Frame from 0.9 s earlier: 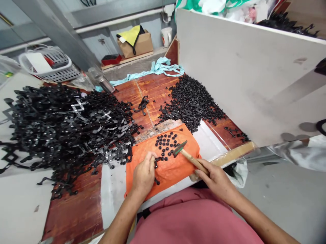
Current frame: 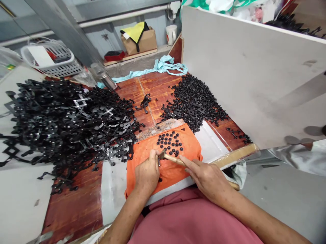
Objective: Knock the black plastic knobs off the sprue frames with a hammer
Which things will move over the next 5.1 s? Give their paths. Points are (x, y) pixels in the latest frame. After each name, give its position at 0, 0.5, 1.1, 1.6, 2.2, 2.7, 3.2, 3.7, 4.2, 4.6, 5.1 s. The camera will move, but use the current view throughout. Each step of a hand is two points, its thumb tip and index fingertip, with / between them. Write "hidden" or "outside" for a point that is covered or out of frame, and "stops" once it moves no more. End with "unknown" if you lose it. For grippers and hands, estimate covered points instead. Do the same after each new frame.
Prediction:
green-headed hammer with wooden handle: (186, 164) (187, 165) (174, 158) (174, 152) (198, 154) (197, 155) (194, 160) (189, 157) stops
black plastic lattice frame: (159, 165) (159, 164) (156, 164) (155, 164) (151, 153) stops
left hand: (156, 157)/(157, 156) (156, 157)/(156, 158) (158, 159)/(153, 146) (155, 161)/(158, 164) (156, 156)/(156, 158) stops
right hand: (190, 170)/(181, 157) (192, 169)/(182, 156) (175, 174)/(176, 174) (176, 164)/(175, 164) (198, 163)/(198, 166) (198, 163)/(197, 165) (197, 165)/(188, 157) (191, 164)/(183, 151) (196, 161)/(188, 148) (196, 164)/(189, 152) (195, 162)/(186, 150)

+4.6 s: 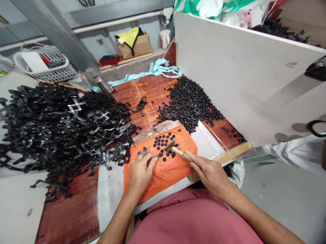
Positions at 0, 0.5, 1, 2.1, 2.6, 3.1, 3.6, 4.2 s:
green-headed hammer with wooden handle: (190, 158) (188, 157) (189, 160) (185, 150) (177, 164) (203, 154) (201, 153) (200, 152)
black plastic lattice frame: (149, 156) (148, 156) (149, 156) (132, 142) hidden hidden hidden hidden
left hand: (155, 158)/(155, 160) (154, 156)/(154, 161) (155, 158)/(155, 160) (138, 146)/(140, 144) (101, 130)/(88, 117) (156, 121)/(158, 121) (182, 98)/(177, 97) (186, 92)/(183, 90)
right hand: (192, 164)/(185, 153) (191, 163)/(183, 151) (191, 164)/(183, 152) (186, 157)/(180, 151) (178, 163)/(177, 165) (203, 160)/(203, 163) (202, 159)/(204, 164) (202, 157)/(205, 164)

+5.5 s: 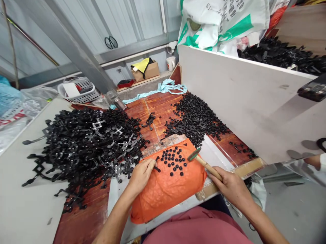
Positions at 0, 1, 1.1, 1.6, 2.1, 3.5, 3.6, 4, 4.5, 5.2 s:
green-headed hammer with wooden handle: (208, 167) (208, 168) (208, 168) (185, 162) (182, 162) (182, 163) (180, 160) (188, 150) (209, 165) (207, 166)
left hand: (155, 161)/(157, 169) (158, 161)/(158, 168) (158, 161)/(158, 167) (157, 160)/(156, 170) (158, 160)/(156, 171) (155, 163)/(154, 174) (155, 164)/(154, 174) (153, 165)/(155, 154) (159, 162)/(159, 169) (161, 163)/(159, 168)
right hand: (209, 174)/(210, 177) (209, 175)/(209, 177) (209, 175)/(209, 176) (186, 165)/(178, 155) (182, 166)/(173, 155) (179, 164)/(170, 154) (178, 163)/(169, 152) (192, 157)/(187, 145) (212, 172)/(206, 160) (210, 171)/(204, 159)

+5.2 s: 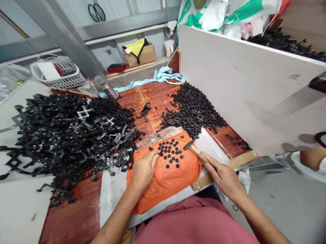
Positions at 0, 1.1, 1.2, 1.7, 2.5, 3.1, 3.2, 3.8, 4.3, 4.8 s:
green-headed hammer with wooden handle: (203, 158) (183, 160) (181, 156) (183, 153) (189, 157) (182, 157) (185, 160) (169, 159) (164, 164) (191, 150)
black plastic lattice frame: (155, 152) (154, 153) (155, 153) (154, 153) (155, 153) (155, 154) (154, 155) (154, 167) (157, 169) (152, 151)
left hand: (156, 156)/(155, 160) (157, 156)/(156, 158) (157, 156)/(156, 158) (155, 155)/(156, 159) (157, 157)/(156, 159) (157, 157)/(156, 158) (158, 157)/(156, 159) (156, 155)/(156, 153) (144, 165)/(144, 162) (154, 148)/(152, 148)
right hand: (206, 163)/(201, 152) (185, 163)/(176, 153) (185, 163)/(175, 151) (189, 158)/(179, 145) (192, 163)/(183, 150) (186, 162)/(177, 150) (186, 163)/(177, 153) (171, 173)/(173, 172) (168, 174)/(169, 177) (190, 159)/(185, 151)

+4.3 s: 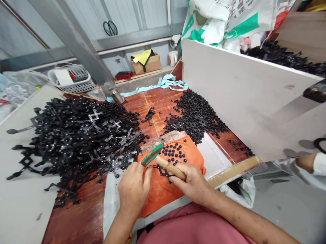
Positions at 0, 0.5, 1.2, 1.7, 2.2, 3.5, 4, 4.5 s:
green-headed hammer with wooden handle: (169, 167) (195, 154) (202, 157) (184, 153) (173, 151) (200, 158) (201, 159) (191, 160)
black plastic lattice frame: (162, 171) (157, 154) (157, 154) (157, 155) (157, 156) (162, 164) stops
left hand: (150, 168)/(149, 165) (160, 151)/(157, 151) (162, 150)/(159, 151) (162, 150)/(159, 151) (161, 151)/(158, 152) (159, 154)/(162, 155) stops
right hand: (173, 177)/(173, 180) (195, 163)/(189, 155) (204, 162)/(198, 152) (185, 158)/(177, 145) (174, 160)/(174, 158) (201, 166)/(197, 160) (201, 167)/(197, 159) (195, 166)/(187, 152)

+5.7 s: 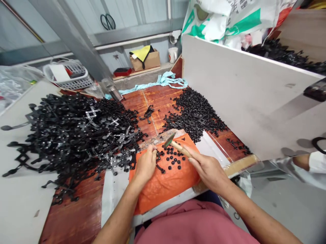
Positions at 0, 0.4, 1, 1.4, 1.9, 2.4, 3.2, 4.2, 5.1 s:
green-headed hammer with wooden handle: (187, 154) (199, 161) (195, 170) (183, 169) (188, 155) (204, 118) (210, 127) (206, 164) (198, 169)
black plastic lattice frame: (158, 162) (151, 168) (157, 171) (156, 172) (153, 170) (134, 138) hidden hidden hidden
black plastic lattice frame: hidden hidden hidden hidden hidden hidden (197, 124) (162, 166) (162, 167)
left hand: (155, 151)/(157, 152) (158, 157)/(159, 158) (151, 161)/(152, 161) (152, 161)/(152, 164) (149, 157)/(151, 159) (126, 143)/(126, 138) (171, 157)/(171, 152) (161, 170)/(161, 177) (164, 171)/(162, 173)
right hand: (190, 160)/(183, 146) (202, 169)/(196, 156) (198, 174)/(189, 162) (183, 171)/(174, 160) (189, 161)/(183, 157) (201, 119)/(203, 118) (199, 128)/(201, 125) (204, 173)/(202, 171) (202, 177)/(194, 165)

